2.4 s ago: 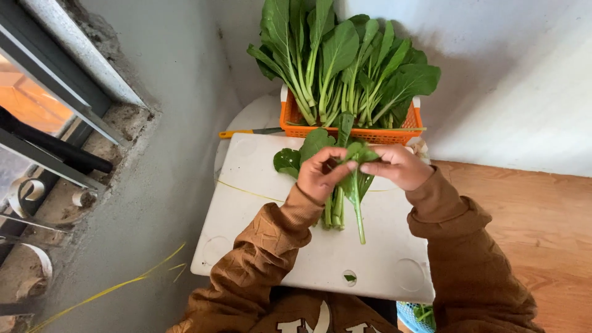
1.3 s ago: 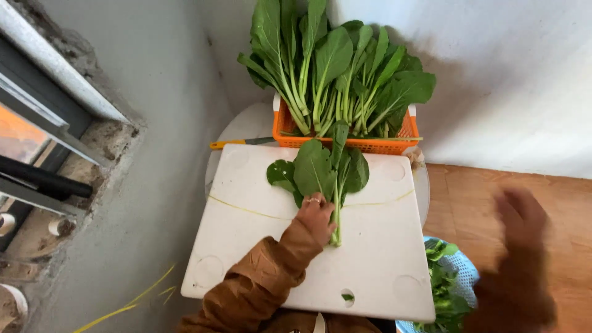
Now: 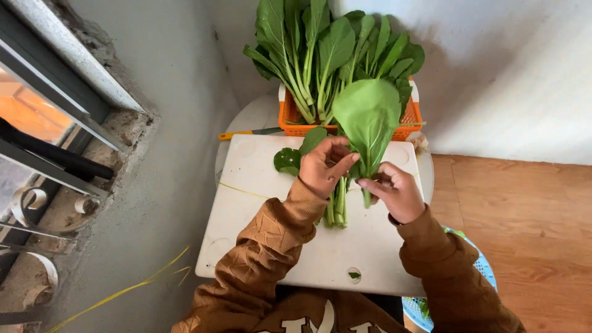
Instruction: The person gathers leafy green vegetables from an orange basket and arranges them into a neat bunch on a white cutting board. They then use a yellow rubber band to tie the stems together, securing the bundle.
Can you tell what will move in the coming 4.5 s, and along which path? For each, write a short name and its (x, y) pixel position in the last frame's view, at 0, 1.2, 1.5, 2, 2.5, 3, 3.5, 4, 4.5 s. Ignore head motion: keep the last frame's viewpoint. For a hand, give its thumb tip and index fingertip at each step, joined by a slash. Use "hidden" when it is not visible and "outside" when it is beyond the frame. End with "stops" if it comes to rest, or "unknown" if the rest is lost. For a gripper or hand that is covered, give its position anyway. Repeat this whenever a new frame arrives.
broad green leaf: (367, 130) (328, 151) (325, 144) (325, 144) hidden hidden hidden hidden hidden
small leafy green sprig: hidden (389, 83) (394, 74) (354, 139) (334, 165) (330, 155) (331, 148) (331, 148) hidden
long leafy green stalk: hidden hidden hidden hidden hidden (386, 68) (386, 62) (359, 50) (321, 134)
left hand: (355, 156)/(346, 144) (338, 195)/(342, 179) (348, 178)/(348, 165) (357, 159)/(353, 158) (330, 173)/(321, 178) (344, 185)/(339, 180) (339, 174)/(331, 170) (344, 171)/(337, 166) (323, 147)/(321, 147)
right hand: (361, 183)/(370, 181) (362, 108)/(372, 110) (384, 110)/(379, 107) (358, 177)/(359, 170) (328, 186)/(348, 194) (372, 107)/(376, 112) (373, 96)/(376, 95) (391, 83)/(367, 84) (378, 203)/(361, 192)

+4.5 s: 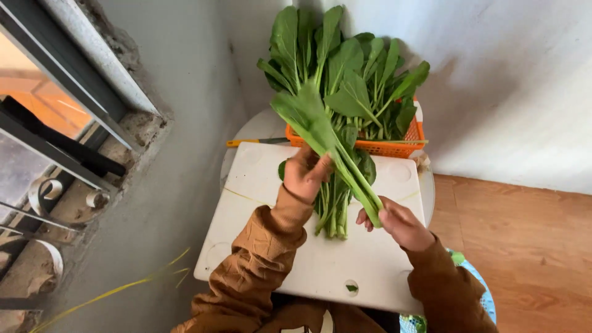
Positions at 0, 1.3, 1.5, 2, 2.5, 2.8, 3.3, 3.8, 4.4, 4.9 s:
long leafy green stalk: (328, 143) (376, 155) (447, 163) (362, 170) (356, 171) (351, 168) (351, 168) hidden hidden hidden
single veined green leaf: (356, 100) (356, 100) (356, 100) (356, 100) (356, 100) (356, 100) (355, 81) (354, 143) (335, 171) (338, 173)
left hand: (329, 156)/(327, 157) (311, 177)/(315, 161) (354, 194)/(337, 183) (342, 183)/(331, 184) (345, 192)/(330, 185) (330, 208)/(315, 207) (327, 195)/(318, 197) (346, 194)/(337, 183) (335, 187)/(315, 168) (342, 218)/(331, 199)
right hand: (380, 214)/(363, 203) (389, 226)/(402, 216) (390, 222)/(402, 219) (354, 216)/(363, 214) (357, 208)/(358, 203) (387, 143)/(387, 144) (371, 107)/(373, 106) (370, 179)/(369, 177) (333, 206)/(346, 213) (373, 115)/(376, 123)

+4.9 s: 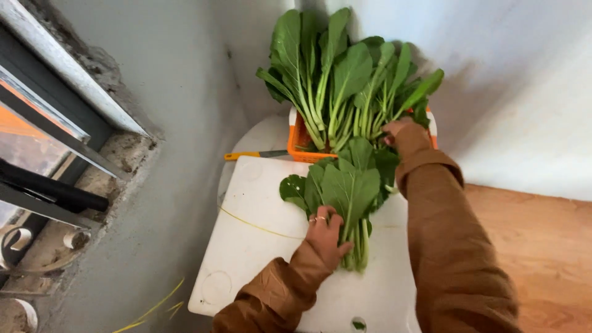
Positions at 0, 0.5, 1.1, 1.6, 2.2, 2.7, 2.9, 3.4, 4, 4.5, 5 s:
branching leafy green stalk: (407, 102) (431, 92) (368, 189) (372, 163) (358, 184) (348, 181) (348, 181) (348, 181) (348, 181) hidden hidden
leafy green stalk with oval leaf: (348, 85) (348, 85) (348, 85) (348, 85) (348, 85) (348, 85) (348, 81) (360, 153) (410, 205) (355, 187) (351, 182)
left hand: (351, 246)/(339, 225) (353, 237)/(337, 222) (349, 216)/(347, 236) (316, 199)/(316, 189) (357, 235)/(350, 214) (363, 244)/(353, 223) (362, 243)/(349, 215) (357, 212)/(349, 201) (344, 229)/(336, 207) (315, 214)/(314, 208) (339, 213)/(332, 199)
right hand: (384, 128)/(387, 136) (428, 106)/(431, 107) (398, 270)/(401, 250) (371, 234)/(378, 221) (368, 228)/(365, 218) (330, 117)/(347, 130) (332, 117)/(347, 114) (389, 227)/(396, 209) (411, 268)/(380, 252) (362, 267)/(367, 244) (334, 230)/(348, 207)

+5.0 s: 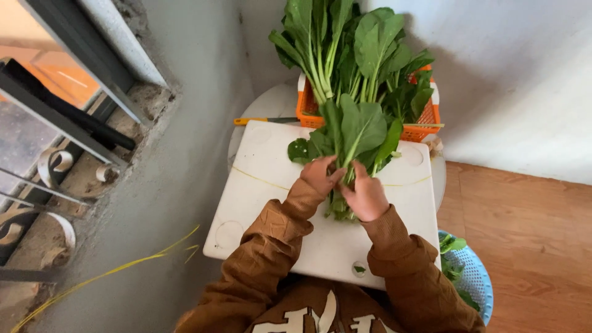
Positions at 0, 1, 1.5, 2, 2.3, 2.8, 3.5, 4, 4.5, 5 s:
wide-leaved green stalk: (376, 54) (376, 54) (376, 54) (376, 54) (378, 49) (386, 53) (402, 65) (376, 148) (380, 163) (378, 146)
thin yellow tie strip: (276, 186) (300, 186) (310, 186) (288, 160) stops
left hand: (344, 171)/(337, 160) (304, 185)/(299, 186) (304, 184)/(302, 184) (374, 179)/(365, 143) (372, 186)/(364, 161) (372, 184)/(359, 157) (379, 143)/(367, 124) (366, 141)/(356, 142) (332, 151)/(333, 168) (333, 128)/(344, 133)
right hand: (338, 186)/(352, 166) (371, 192)/(372, 186) (378, 189)/(379, 185) (391, 90)/(394, 89) (360, 97)/(378, 100) (384, 86)/(400, 82) (436, 137)/(436, 121) (411, 208)/(408, 196) (425, 202)/(431, 194) (391, 210)/(398, 189)

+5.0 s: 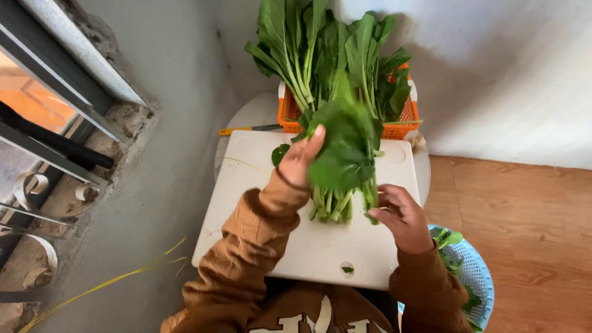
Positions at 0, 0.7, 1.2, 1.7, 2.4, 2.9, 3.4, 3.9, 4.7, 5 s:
large leafy green stalk: (366, 57) (366, 57) (363, 60) (383, 40) (409, 159) (396, 145) (414, 120) (439, 125) (293, 129) (288, 142)
left hand: (305, 134)/(320, 138) (341, 175)/(345, 159) (346, 187)/(344, 176) (347, 190)/(347, 176) (308, 156)/(312, 149) (295, 144)/(295, 138) (367, 256)/(380, 260) (307, 178)/(311, 167) (285, 172)/(289, 166) (285, 181)/(285, 181)
right hand: (373, 211)/(379, 189) (338, 204)/(343, 179) (364, 102)/(380, 95) (394, 76)/(398, 77) (426, 219)/(422, 209) (418, 215)/(423, 200) (412, 206)/(423, 196) (413, 199)/(435, 174) (300, 175)/(312, 148) (290, 194)/(297, 163)

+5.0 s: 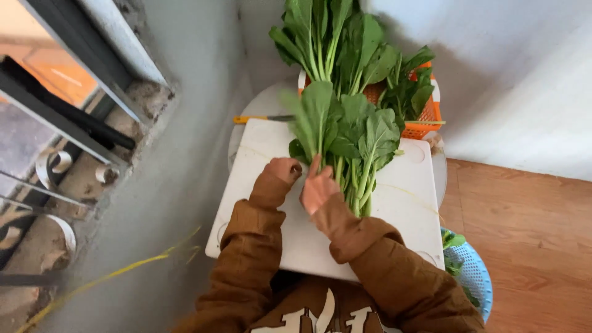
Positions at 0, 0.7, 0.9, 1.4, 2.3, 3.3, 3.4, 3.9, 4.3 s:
large leafy green stalk: (318, 131) (328, 136) (327, 137) (323, 117) stops
tall slender green stalk: (335, 32) (335, 32) (335, 32) (335, 32) (334, 28) (425, 142) (433, 145) (413, 130) (343, 122)
left hand: (299, 171)/(299, 172) (323, 168)/(318, 157) (320, 164)/(313, 156) (322, 164)/(314, 156) (334, 176)/(316, 159) (351, 158)/(348, 168) (347, 164)/(346, 172) (358, 163)/(356, 138) (317, 151)/(312, 142)
right hand: (308, 185)/(317, 154) (360, 178)/(369, 161) (360, 176)/(368, 160) (363, 164)/(369, 156) (327, 65)/(323, 64) (412, 212)/(425, 211) (412, 213)/(425, 213) (410, 207)/(417, 203) (320, 183)/(324, 169)

